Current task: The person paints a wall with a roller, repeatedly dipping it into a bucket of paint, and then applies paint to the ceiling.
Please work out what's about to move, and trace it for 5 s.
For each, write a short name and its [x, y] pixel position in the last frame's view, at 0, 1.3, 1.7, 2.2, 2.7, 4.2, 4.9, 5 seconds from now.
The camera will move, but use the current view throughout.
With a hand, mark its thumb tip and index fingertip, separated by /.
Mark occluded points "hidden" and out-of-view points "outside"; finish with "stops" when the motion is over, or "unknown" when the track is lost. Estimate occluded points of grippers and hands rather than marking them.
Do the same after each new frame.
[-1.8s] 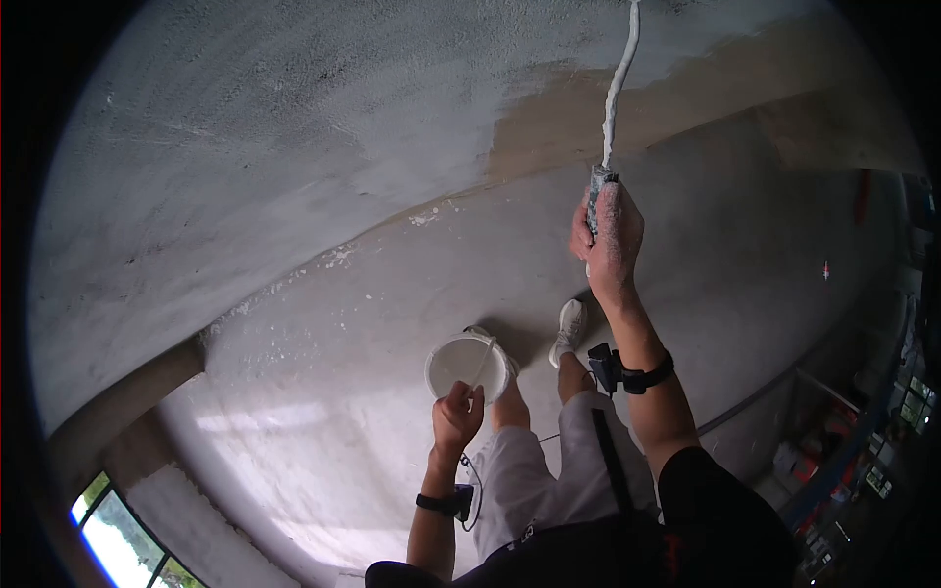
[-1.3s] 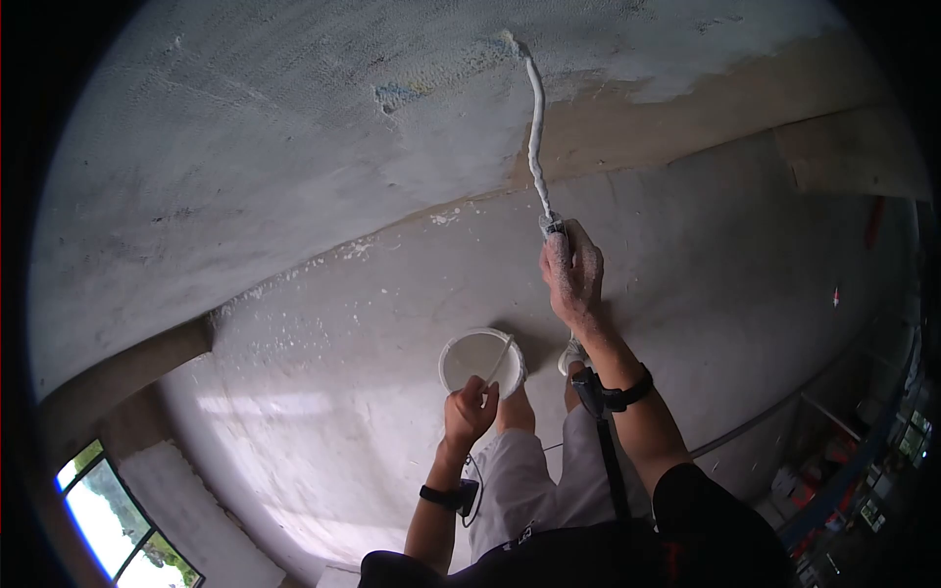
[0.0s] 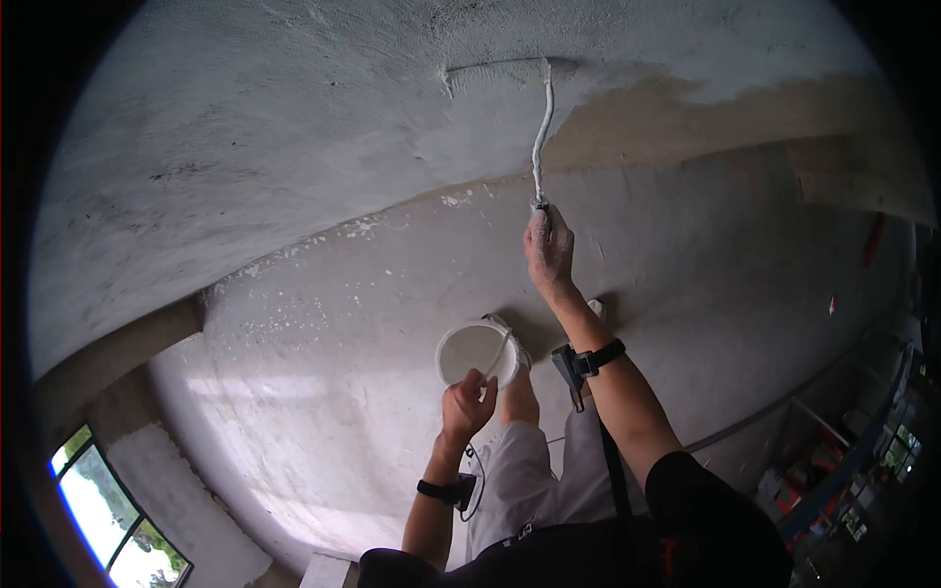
small paint roller: [543, 132] [498, 117] [511, 174] [480, 202] [471, 195] [443, 212] [463, 208] [474, 206]
white paint bucket: [478, 356] [469, 359] [470, 359] [471, 357] [455, 361] [427, 376] [432, 364] [430, 367]
left hand: [494, 380]/[482, 387] [485, 383]/[474, 388] [486, 384]/[475, 388] [487, 380]/[476, 385] [470, 384]/[461, 392] [446, 390]/[440, 396] [453, 381]/[445, 387] [450, 382]/[443, 388]
right hand: [537, 210]/[533, 226] [505, 202]/[504, 214] [519, 233]/[520, 246] [506, 275]/[504, 258] [474, 244]/[479, 257] [465, 231]/[468, 253] [477, 228]/[477, 246] [482, 220]/[481, 236]

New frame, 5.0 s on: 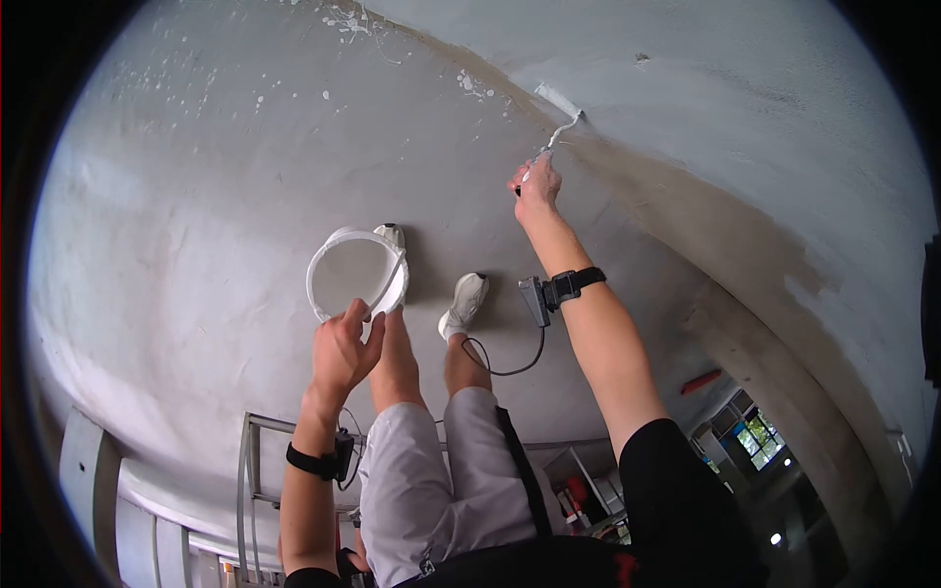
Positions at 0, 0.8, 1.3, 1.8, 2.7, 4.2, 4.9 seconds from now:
small paint roller: [559, 132] [549, 307] [573, 360] [588, 346] [585, 346] [612, 345] [662, 314]
white paint bucket: [357, 276] [427, 286] [556, 348] [600, 360] [578, 339] [562, 318] [548, 314]
left hand: [380, 318]/[363, 321] [439, 306]/[425, 303] [559, 351]/[544, 351] [599, 374]/[586, 372] [581, 352]/[569, 350] [561, 317]/[554, 323] [545, 316]/[539, 322]
right hand: [551, 151]/[529, 163] [564, 370]/[566, 371] [578, 411]/[573, 412] [587, 369]/[594, 364] [584, 379]/[585, 380] [617, 388]/[616, 378] [640, 361]/[620, 360]

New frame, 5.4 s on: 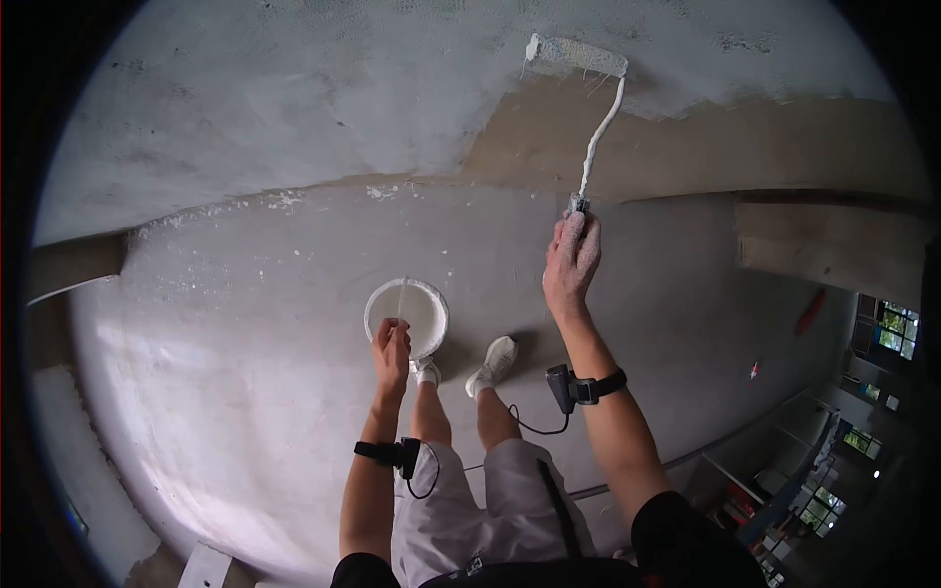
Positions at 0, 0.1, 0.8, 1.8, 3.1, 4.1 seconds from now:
small paint roller: [597, 135] [595, 118] [550, 158] [545, 157] [551, 171] [543, 171]
white paint bucket: [406, 319] [403, 316] [373, 321] [383, 307] [367, 315] [379, 315]
left hand: [403, 322]/[407, 327] [399, 319]/[404, 325] [372, 328]/[378, 335] [379, 315]/[384, 322] [364, 322]/[369, 331] [376, 331]/[379, 338]
right hand: [575, 215]/[563, 218] [573, 197]/[559, 201] [540, 219]/[529, 234] stops

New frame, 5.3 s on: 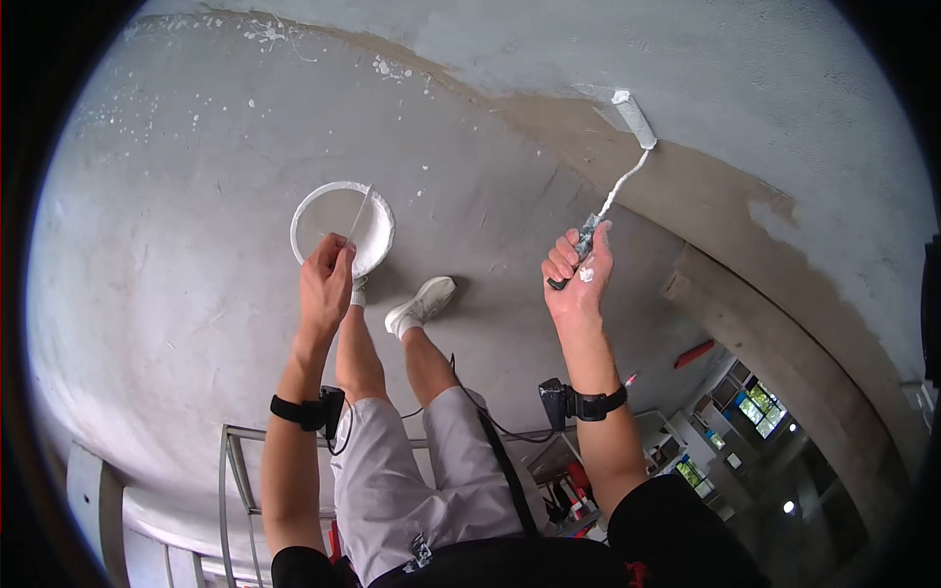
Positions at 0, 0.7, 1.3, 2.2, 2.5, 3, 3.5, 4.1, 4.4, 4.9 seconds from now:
small paint roller: [625, 176] [571, 162] [556, 151] [552, 156] [635, 176] [546, 142] [555, 140] [613, 208] [524, 264] [458, 257]
white paint bucket: [341, 229] [336, 226] [342, 224] [356, 216] [385, 215] [405, 221] [414, 232] [431, 231] [441, 229] [475, 257]
left hand: [347, 246]/[348, 254] [344, 245]/[343, 252] [348, 249]/[347, 254] [364, 246]/[361, 254] [390, 244]/[383, 252] [397, 256]/[394, 261] [405, 261]/[400, 264] [426, 257]/[420, 258] [435, 249]/[429, 254] [471, 269]/[463, 278]
right hand: [612, 224]/[577, 243] [568, 194]/[541, 214] [560, 184]/[535, 202] [551, 185]/[527, 203] [624, 227]/[592, 251] [534, 163]/[509, 184] [549, 165]/[528, 187] [609, 247]/[583, 280] [537, 335]/[526, 361] [462, 299]/[466, 312]

